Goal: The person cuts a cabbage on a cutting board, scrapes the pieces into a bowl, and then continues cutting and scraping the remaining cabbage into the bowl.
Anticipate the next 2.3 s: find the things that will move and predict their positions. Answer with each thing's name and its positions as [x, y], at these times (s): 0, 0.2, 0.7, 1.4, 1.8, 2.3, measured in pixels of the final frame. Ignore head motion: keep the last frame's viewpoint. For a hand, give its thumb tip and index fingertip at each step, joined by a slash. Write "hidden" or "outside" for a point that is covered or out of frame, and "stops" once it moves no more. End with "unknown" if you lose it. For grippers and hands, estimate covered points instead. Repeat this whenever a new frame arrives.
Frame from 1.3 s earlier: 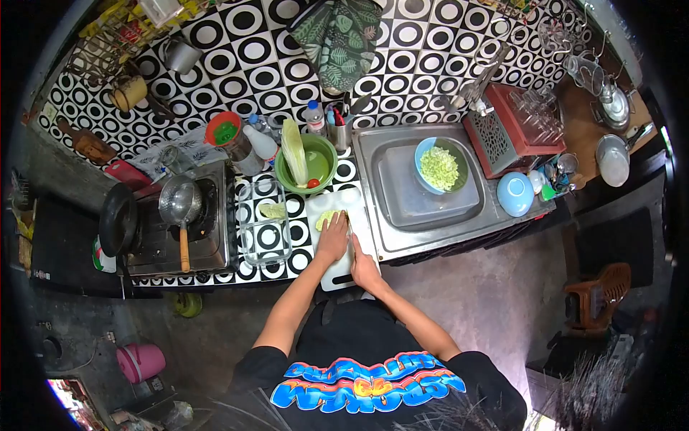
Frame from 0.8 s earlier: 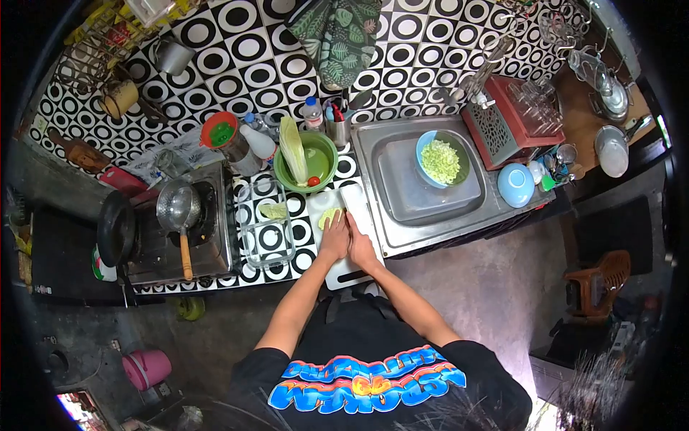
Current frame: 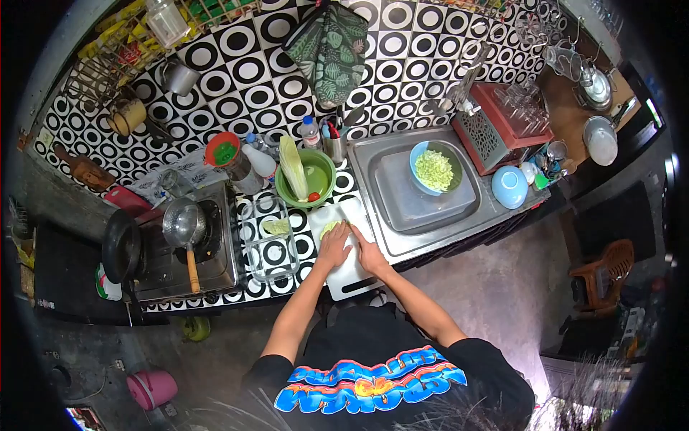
kitchen knife: [346, 217] [352, 235] [349, 237] [340, 217] [346, 219] [353, 238]
right hand: [359, 247]/[355, 224] [364, 259]/[360, 235] [360, 264]/[356, 237] [347, 251]/[346, 226] [355, 245]/[353, 221] [360, 264]/[359, 240]

